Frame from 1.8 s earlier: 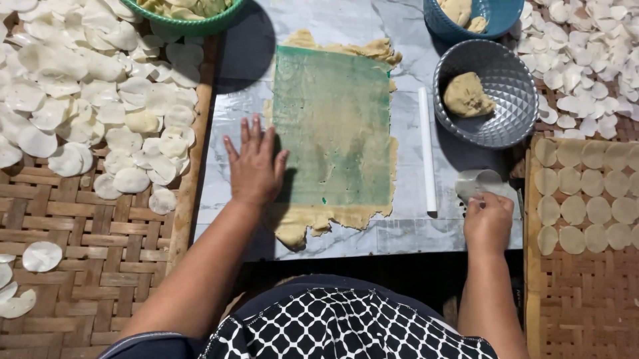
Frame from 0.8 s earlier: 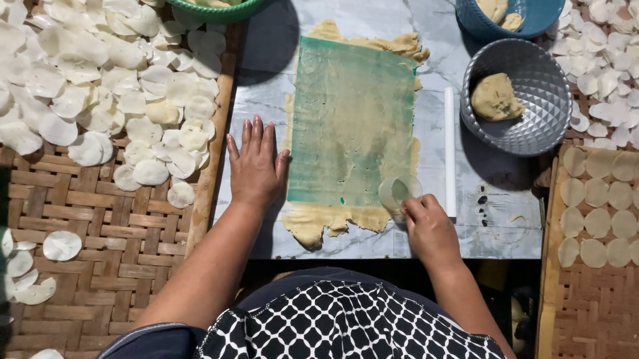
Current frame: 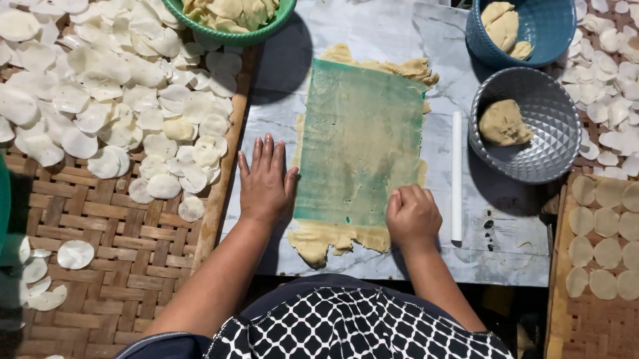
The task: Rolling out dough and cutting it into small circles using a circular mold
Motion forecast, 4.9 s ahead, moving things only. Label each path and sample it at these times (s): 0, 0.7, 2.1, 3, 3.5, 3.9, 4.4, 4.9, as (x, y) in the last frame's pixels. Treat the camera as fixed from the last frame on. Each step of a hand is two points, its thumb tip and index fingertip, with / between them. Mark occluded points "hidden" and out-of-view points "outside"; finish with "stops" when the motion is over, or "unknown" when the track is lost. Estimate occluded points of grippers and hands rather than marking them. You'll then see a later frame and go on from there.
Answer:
translucent plastic cup mold: hidden hidden (406, 183) (393, 188) (400, 187) (416, 154) (406, 153) (401, 156)
right hand: (393, 194)/(398, 203) (392, 193)/(398, 207) (398, 199)/(413, 158) (397, 173)/(402, 180) (390, 186)/(403, 169) (410, 159)/(420, 136) (394, 158)/(406, 140) (401, 133)/(404, 140)

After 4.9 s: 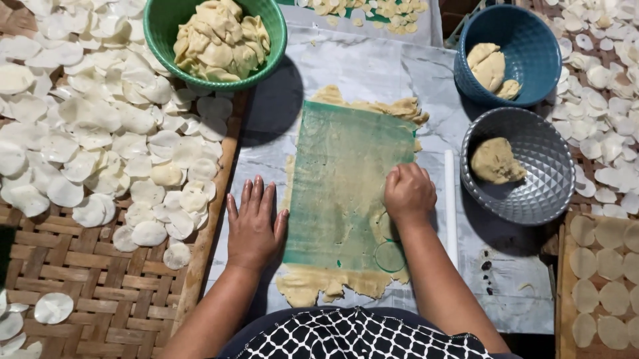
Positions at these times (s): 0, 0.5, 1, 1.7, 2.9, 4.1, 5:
translucent plastic cup mold: (392, 193) (388, 195) (395, 193) (396, 165) (388, 170) (395, 148) (409, 143)
right hand: (392, 170)/(396, 177) (390, 174)/(395, 179) (389, 202)/(395, 174) (389, 168)/(402, 146) (378, 155)/(391, 156) (397, 124)/(403, 129) (399, 149)/(417, 130)

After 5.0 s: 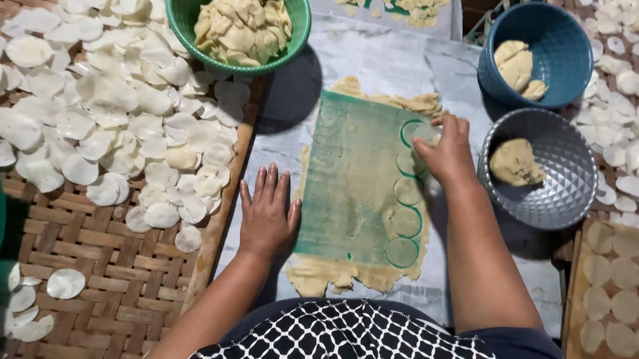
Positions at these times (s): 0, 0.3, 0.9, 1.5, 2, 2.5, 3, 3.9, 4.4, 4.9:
translucent plastic cup mold: (426, 139) (408, 225) (385, 249) hidden hidden (391, 240) (381, 226) (380, 226) (379, 225) (386, 192)
left hand: (299, 201)/(286, 173) (302, 199)/(287, 171) (302, 200)/(288, 172) (310, 214)/(301, 180) (325, 249)/(322, 210) stops
right hand: (416, 144)/(436, 126) (407, 228)/(410, 209) (382, 244)/(385, 231) (362, 242)/(367, 243) (358, 250)/(366, 252) (385, 253)/(396, 218) (374, 238)/(380, 202) (366, 201)/(372, 203) (373, 242)/(379, 207) (383, 198)/(389, 172)

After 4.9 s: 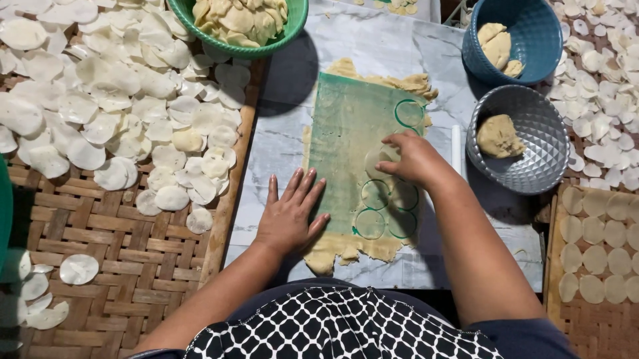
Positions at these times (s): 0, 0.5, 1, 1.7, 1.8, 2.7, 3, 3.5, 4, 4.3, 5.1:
translucent plastic cup mold: (382, 163) (375, 164) (377, 159) (381, 152) (383, 161) (383, 135) (376, 140) (375, 141) (382, 139) (391, 108) (379, 117)
right hand: (380, 168)/(384, 143) (359, 142)/(369, 148) (358, 144)/(369, 153) (367, 141)/(376, 128) (373, 169)/(381, 138) (378, 137)/(383, 116) (371, 123)/(378, 128) (378, 125)/(378, 126) (379, 144)/(386, 124) (388, 108)/(396, 89) (384, 96)/(384, 100)

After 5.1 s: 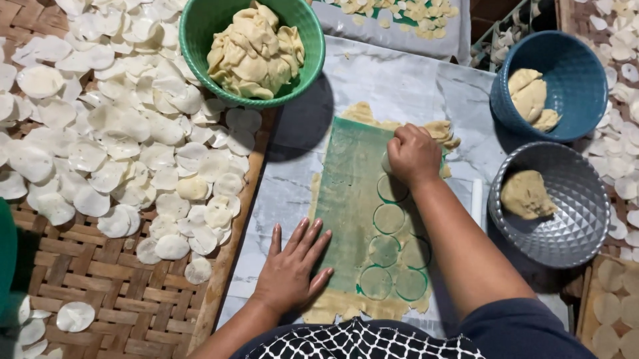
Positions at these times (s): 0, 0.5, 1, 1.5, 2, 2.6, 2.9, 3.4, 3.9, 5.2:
translucent plastic cup mold: (391, 162) (391, 161) (399, 158) (377, 140) (372, 145) (373, 144) (379, 141) (378, 172) (373, 170) (383, 183)
right hand: (398, 141)/(398, 144) (399, 142)/(399, 145) (397, 164)/(408, 142) (372, 142)/(382, 121) (379, 119)/(381, 122) (380, 119)/(381, 119) (373, 146)/(384, 124) (376, 170)/(384, 148) (360, 164)/(375, 146) (379, 196)/(383, 163)

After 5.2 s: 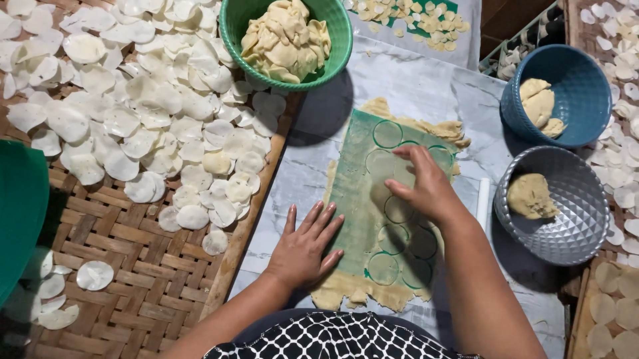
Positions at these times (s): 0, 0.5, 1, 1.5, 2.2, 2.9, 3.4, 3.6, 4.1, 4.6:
translucent plastic cup mold: (393, 174) (384, 198) (378, 191) (374, 192) (369, 193) (384, 226) (375, 225) (374, 223) (367, 224) (364, 225)
right hand: (389, 185)/(395, 154) (380, 212)/(388, 180) (374, 203)/(381, 172) (366, 168)/(377, 173) (370, 172)/(377, 177) (386, 234)/(390, 202) (367, 236)/(374, 204) (366, 233)/(375, 202) (367, 201)/(372, 206) (365, 207)/(370, 209)

